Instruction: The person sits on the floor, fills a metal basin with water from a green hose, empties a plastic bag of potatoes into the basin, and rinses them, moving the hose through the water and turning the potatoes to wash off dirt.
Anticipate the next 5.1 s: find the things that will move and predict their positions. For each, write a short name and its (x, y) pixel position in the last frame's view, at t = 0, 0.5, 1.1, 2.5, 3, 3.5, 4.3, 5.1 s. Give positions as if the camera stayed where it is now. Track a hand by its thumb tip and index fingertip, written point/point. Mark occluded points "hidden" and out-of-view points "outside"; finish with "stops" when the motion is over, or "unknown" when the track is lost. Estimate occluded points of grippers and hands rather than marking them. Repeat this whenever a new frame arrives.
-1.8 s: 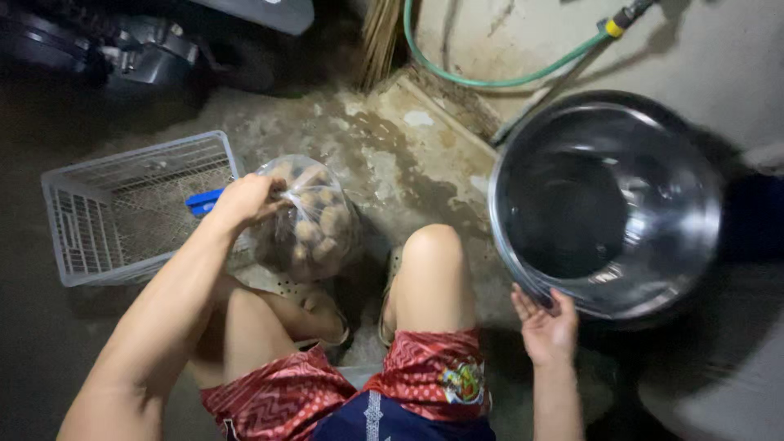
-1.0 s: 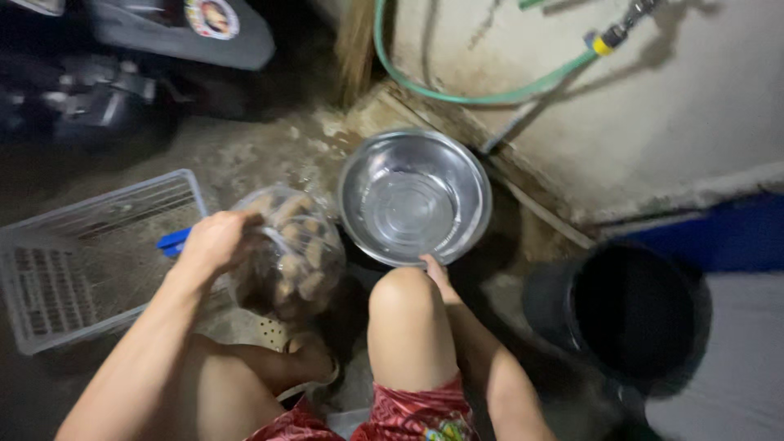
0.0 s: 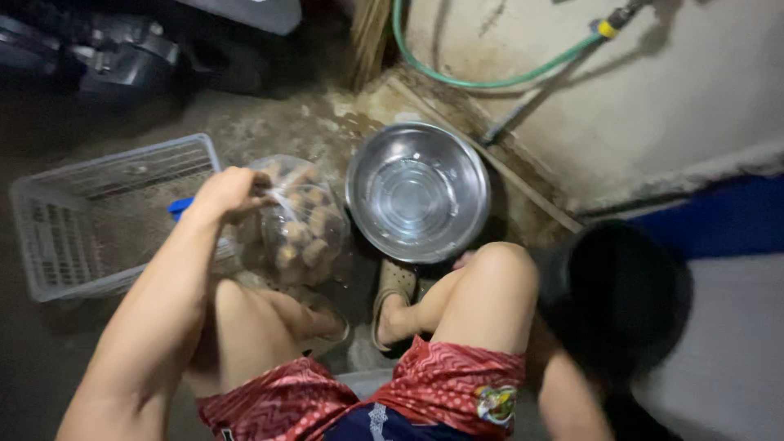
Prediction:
clear plastic bag of potatoes: (292, 222) (293, 220) (309, 195) (306, 204) (307, 209) (305, 200) (296, 213) (289, 216)
green garden hose: (484, 85) (484, 85) outside outside outside outside outside (633, 133)
left hand: (274, 204)/(267, 185) (277, 207)/(270, 196) (286, 195)/(283, 177) (292, 195)/(290, 176) (292, 199)/(290, 180) (293, 194)/(289, 173) (286, 194)/(283, 174) (282, 199)/(278, 178)
right hand: (466, 248)/(462, 255) outside outside unknown

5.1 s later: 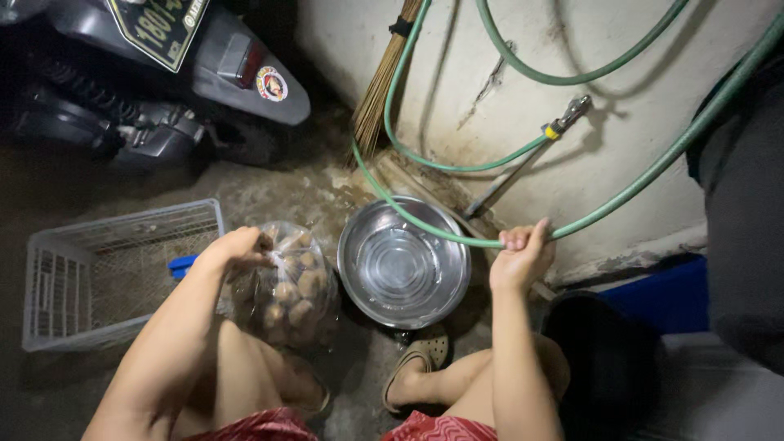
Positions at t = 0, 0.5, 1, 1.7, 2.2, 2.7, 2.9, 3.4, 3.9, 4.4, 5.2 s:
green garden hose: (564, 230) (586, 126) (574, 157) (558, 200) (556, 216) (546, 158) stops
right hand: (547, 226)/(528, 238) (690, 85)/(715, 68) unknown

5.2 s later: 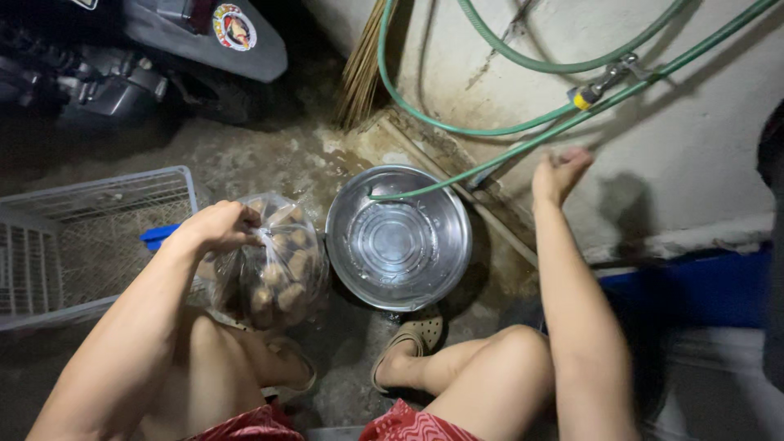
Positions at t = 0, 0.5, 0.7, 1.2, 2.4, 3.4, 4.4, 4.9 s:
green garden hose: (545, 135) (535, 133) (534, 150) (538, 216) (538, 218) (567, 229) (562, 187) (574, 233)
right hand: (552, 144)/(574, 141) (482, 152)/(485, 156) (438, 188)/(432, 199) (401, 231)/(400, 231) (441, 271)/(442, 275) (451, 214)/(451, 209) (447, 261)/(449, 264) (458, 232)/(458, 227)

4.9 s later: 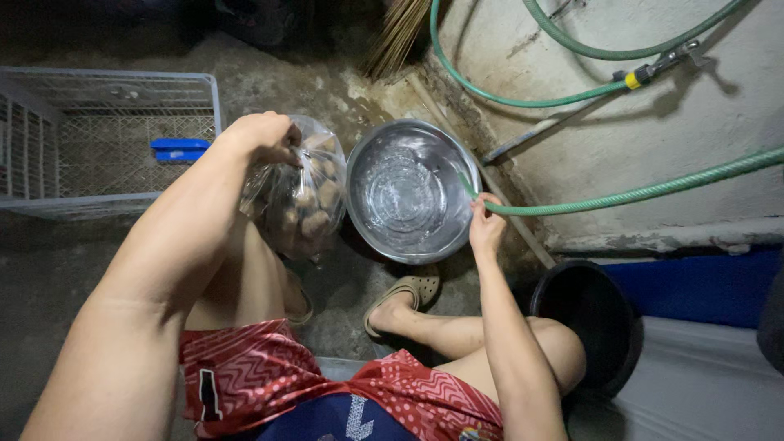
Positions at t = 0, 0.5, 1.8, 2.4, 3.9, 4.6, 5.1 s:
metal basin: (413, 191) (413, 191) (413, 191) (413, 191) (420, 146) (438, 113) (419, 162)
green garden hose: (606, 200) (595, 197) (602, 204) (583, 181) (576, 63) stops
left hand: (298, 167)/(297, 144) (296, 166)/(295, 142) (297, 168)/(297, 145) (296, 169)/(294, 145) (309, 171)/(308, 150) (318, 173)/(318, 153) (313, 174)/(310, 153)
right hand: (479, 193)/(479, 188) (432, 196)/(430, 191) (484, 202)/(484, 199) (433, 202)/(432, 199) (442, 131)/(435, 124) (473, 101)/(476, 101) (418, 195)/(419, 179)

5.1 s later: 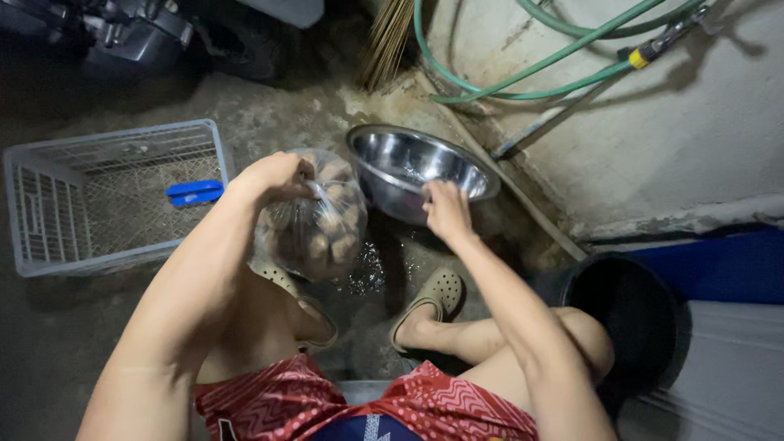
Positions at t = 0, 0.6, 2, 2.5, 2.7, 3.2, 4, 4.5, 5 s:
metal basin: (420, 172) (424, 187) (426, 195) (426, 195) (426, 195) (426, 195) (424, 193) (420, 202) (422, 203)
clear plastic bag of potatoes: (314, 214) (310, 215) (312, 218) (310, 216) (305, 216) (310, 219) (294, 223) (287, 224) (285, 226)
green garden hose: (564, 54) (564, 54) (651, 147) (624, 148) (610, 151) (594, 130) (569, 115) stops
left hand: (315, 200)/(311, 178) (311, 203)/(306, 183) (310, 203)/(305, 182) (311, 201)/(306, 177) (310, 198)/(308, 174) (325, 207)/(308, 178) (297, 212)/(287, 200) (288, 208)/(278, 202) (291, 207)/(279, 192)
right hand: (425, 204)/(424, 187) (410, 253)/(402, 240) (606, 152)/(596, 157) (580, 155)/(580, 159) (574, 153)/(572, 159) (550, 143)/(556, 140) (380, 259)/(383, 232) (382, 262)/(383, 246) (324, 209)/(321, 192)

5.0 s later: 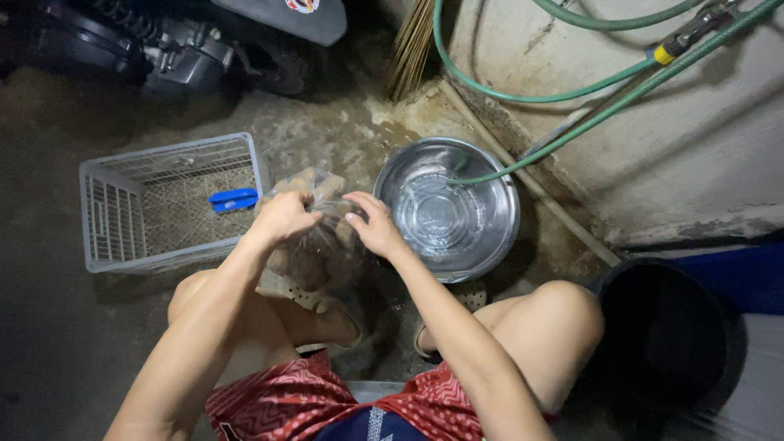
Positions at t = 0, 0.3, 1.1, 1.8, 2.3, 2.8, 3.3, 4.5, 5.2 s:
clear plastic bag of potatoes: (314, 233) (310, 233) (322, 253) (377, 228) (437, 206) (436, 210) (415, 214) (416, 213) (424, 217)
left hand: (319, 215)/(309, 201) (332, 219)/(307, 214) (332, 260)/(324, 254) (400, 225)/(371, 234) (453, 204)/(443, 201) (422, 220)/(412, 215) (403, 224)/(394, 218) (404, 223)/(393, 221) (404, 214)/(393, 213)
right hand: (350, 216)/(347, 200) (340, 218)/(339, 210) (380, 261)/(332, 263) (450, 249)/(407, 246) (475, 239)/(450, 222) (464, 236)/(476, 236) (459, 208)/(452, 189) (450, 187)/(450, 196) (473, 204)/(468, 221)

